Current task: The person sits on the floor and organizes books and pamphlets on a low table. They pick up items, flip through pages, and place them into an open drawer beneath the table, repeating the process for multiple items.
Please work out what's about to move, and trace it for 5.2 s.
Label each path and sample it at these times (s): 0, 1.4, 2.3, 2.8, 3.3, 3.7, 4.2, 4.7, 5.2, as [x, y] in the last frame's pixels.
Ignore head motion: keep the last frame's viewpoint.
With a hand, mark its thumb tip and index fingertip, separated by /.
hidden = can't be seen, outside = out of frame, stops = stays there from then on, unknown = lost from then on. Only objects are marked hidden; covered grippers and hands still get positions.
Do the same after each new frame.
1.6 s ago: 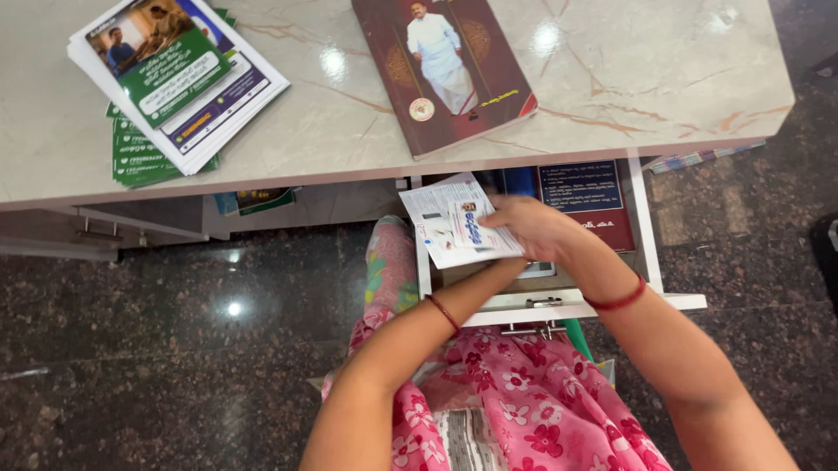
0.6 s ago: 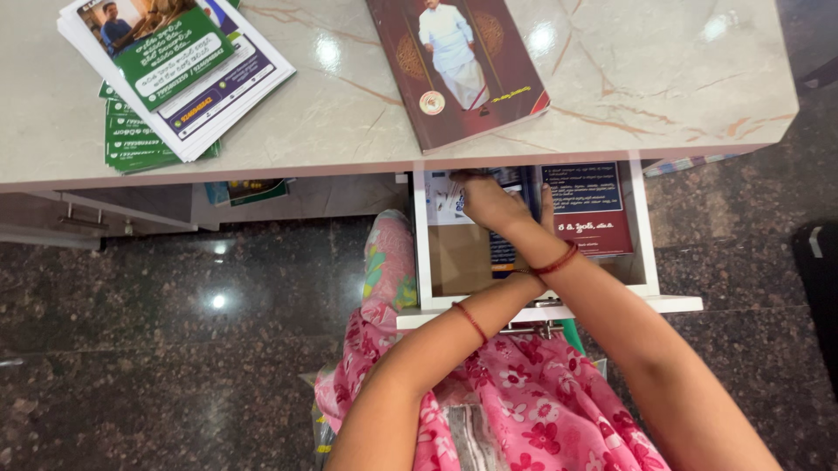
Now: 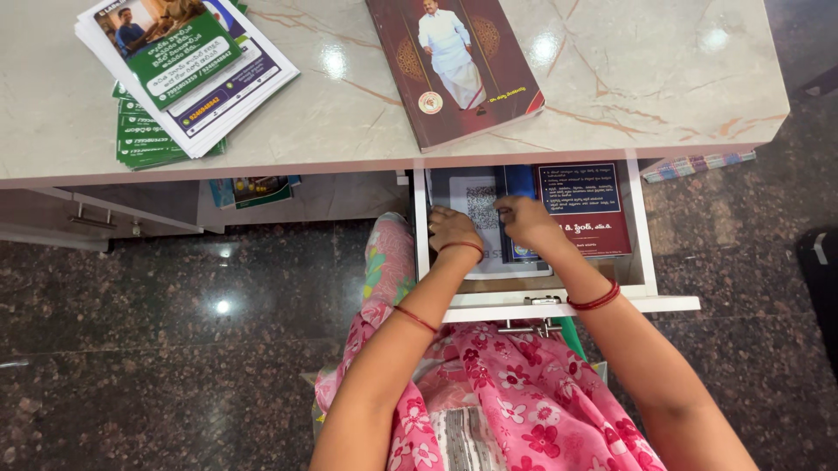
stack of white and blue doctor flyers: [194, 72] [203, 49] [200, 41] [373, 29] [480, 54] [488, 11] [491, 29] [493, 41] [495, 47]
stack of green leaflets: [165, 79] [165, 79] [134, 14] [148, 49] [142, 62] stops
white bank QR code sheet: [482, 229] [463, 230] stops
left hand: [459, 224]/[426, 201] [205, 87]/[140, 36] [165, 59]/[133, 9] [176, 92]/[140, 52] [394, 65]/[390, 26] [443, 2]/outside [453, 39]/[442, 8] [463, 34]/outside [458, 60]/[442, 13]
right hand: [506, 216]/[497, 205] [276, 60]/[285, 31] [224, 42]/[225, 25] [416, 83]/[417, 57] [506, 149]/[517, 97] [526, 60]/[545, 10] [528, 53]/outside [523, 61]/[555, 13] [519, 78]/[540, 34]

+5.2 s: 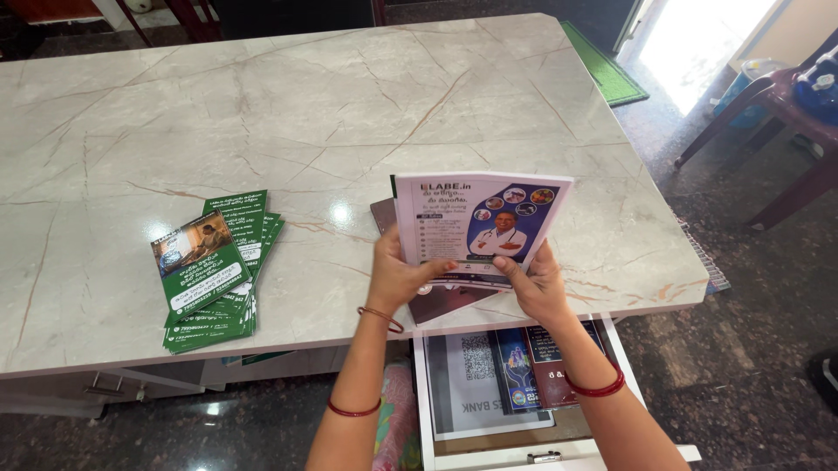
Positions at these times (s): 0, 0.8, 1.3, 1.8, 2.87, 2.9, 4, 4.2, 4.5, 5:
stack of white and blue doctor flyers: [477, 232] [471, 233] [459, 238] [465, 226] [522, 443] [524, 446] [467, 340] [466, 338] [463, 343] [459, 346]
left hand: [451, 259]/[437, 229] [432, 242]/[422, 226] [418, 241]/[411, 215] [422, 245]/[418, 227] [472, 426]/[475, 409] [476, 430]/[478, 413] [475, 408]/[476, 368] [480, 375]/[479, 339] [477, 365]/[475, 337] [458, 363]/[459, 323]
right hand: [498, 260]/[508, 230] [508, 281]/[506, 264] [503, 266]/[499, 246] [501, 246]/[503, 231] [595, 464]/[574, 437] [597, 469]/[576, 442] [495, 349]/[490, 338] [494, 353]/[490, 338] [501, 349]/[499, 338] [493, 378]/[505, 331]

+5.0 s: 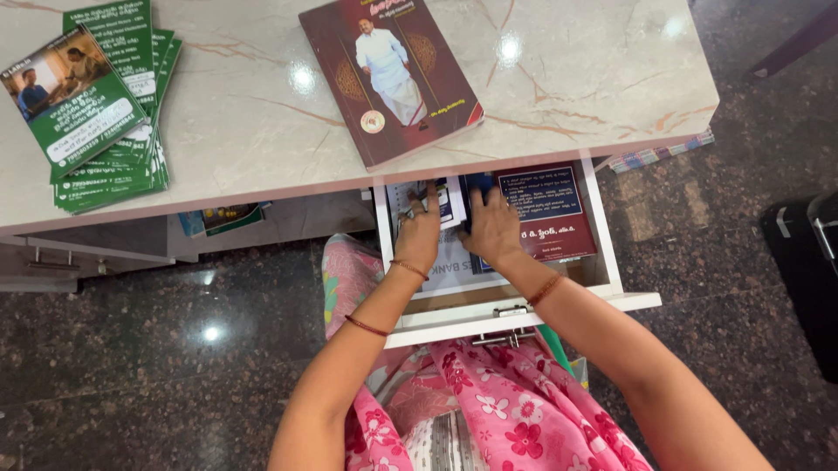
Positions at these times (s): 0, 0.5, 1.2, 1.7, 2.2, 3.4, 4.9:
stack of white and blue doctor flyers: [427, 207] [427, 201] [430, 202] [430, 205] [425, 202] [425, 200] [407, 215]
red and navy book with white text: [546, 213] [546, 213] [537, 204] [530, 203] [532, 206] [513, 219] [513, 219]
left hand: [426, 225]/[428, 182] [429, 216]/[431, 178] [438, 219]/[440, 188] [436, 226]/[440, 195] [426, 236]/[428, 199] [429, 223]/[429, 201] [380, 239]/[369, 209]
right hand: [461, 238]/[477, 190] [453, 228]/[468, 171] [473, 204]/[466, 175] [468, 210]/[463, 175] [466, 217]/[463, 178] [460, 222]/[454, 188] [441, 227]/[437, 219]

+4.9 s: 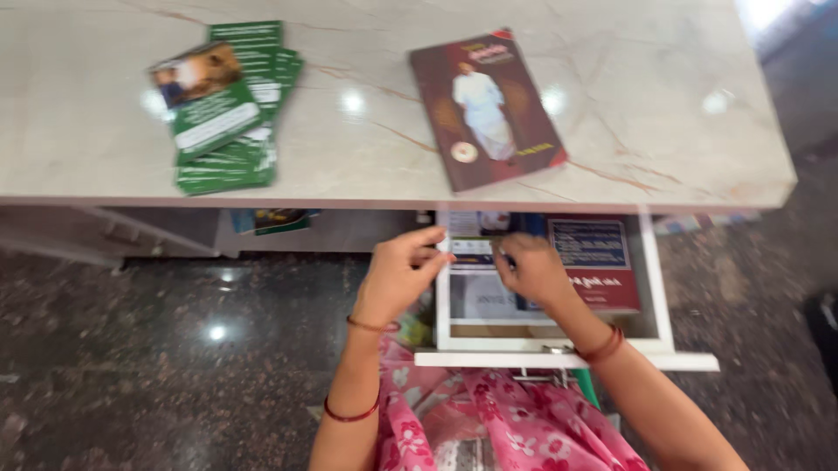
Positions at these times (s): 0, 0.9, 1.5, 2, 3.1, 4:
stack of green leaflets: [225, 107] [196, 96] [327, 34] [522, 93] [529, 76] [537, 102]
left hand: [448, 255]/[440, 227] [225, 100]/[187, 110] [354, 118]/[301, 80] [515, 119]/[466, 44] [480, 33]/[499, 57] [489, 54]/[504, 77]
right hand: [498, 254]/[495, 247] [246, 89]/[253, 100] [380, 104]/[375, 78] [556, 119]/[606, 36] [504, 54]/outside [620, 66]/outside

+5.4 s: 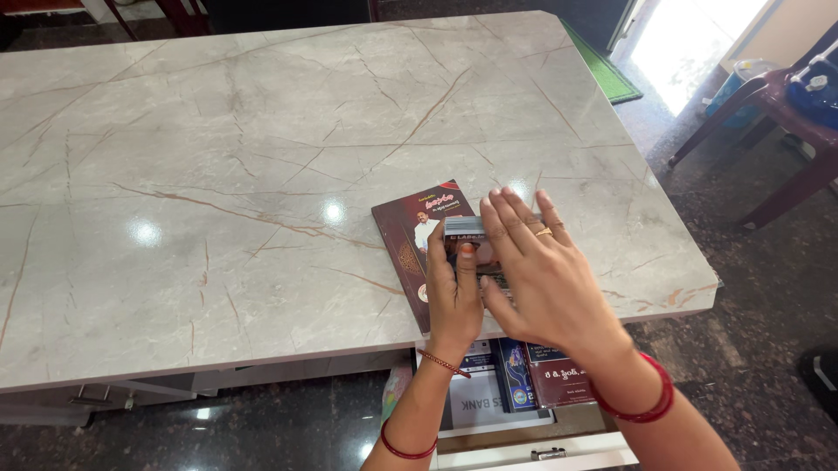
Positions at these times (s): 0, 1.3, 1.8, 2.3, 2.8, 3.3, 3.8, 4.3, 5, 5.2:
stack of green leaflets: [479, 255] [493, 278] [469, 330] [405, 444] [393, 469] outside outside [421, 425] [410, 453] outside
maroon book with man in white on cover: [432, 251] [432, 251] [432, 251] [432, 251] [432, 251] [436, 260] [437, 311] [438, 315] [411, 262] [353, 303]
left hand: [467, 246]/[450, 219] [455, 299]/[440, 266] [447, 359]/[432, 322] [381, 464]/[378, 419] outside/[370, 445] outside/[385, 464] outside/[392, 456] [418, 453]/[394, 421] [400, 458]/[371, 428] [359, 451]/[325, 429]
right hand: [488, 276]/[494, 193] [506, 299]/[518, 272] [499, 342]/[499, 311] [470, 383]/[487, 332] [452, 335]/[456, 311] [458, 297]/[511, 272] [480, 345]/[483, 354] [487, 345]/[481, 328] [464, 290]/[470, 270] [420, 331]/[430, 302]

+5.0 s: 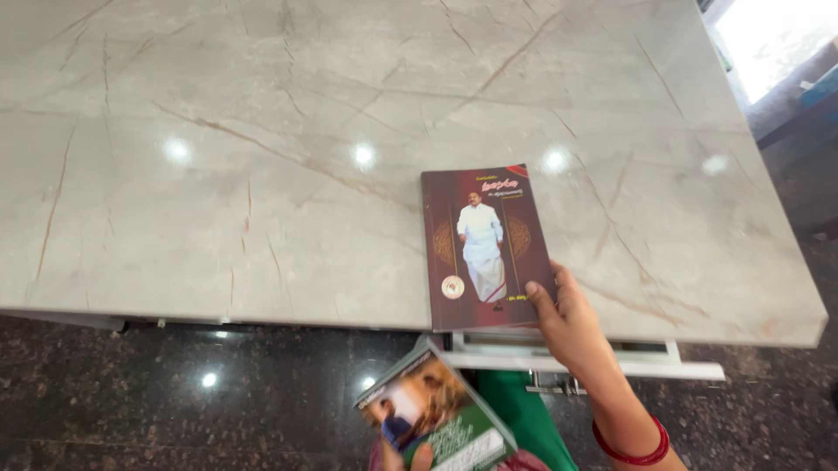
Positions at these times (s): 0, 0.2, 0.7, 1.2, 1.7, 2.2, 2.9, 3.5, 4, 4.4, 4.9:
stack of green leaflets: [435, 419] [376, 431] [200, 404] outside outside outside outside outside outside outside outside
maroon book with man in white on cover: [484, 245] [421, 277] [258, 255] [265, 149] [265, 149] hidden hidden hidden hidden hidden hidden
left hand: [425, 421]/[400, 387] [391, 409]/[360, 380] [167, 446]/[143, 406] outside outside outside outside outside outside outside outside
right hand: [532, 283]/[538, 262] [479, 315]/[491, 286] [285, 292]/[321, 234] outside outside outside outside outside outside outside outside

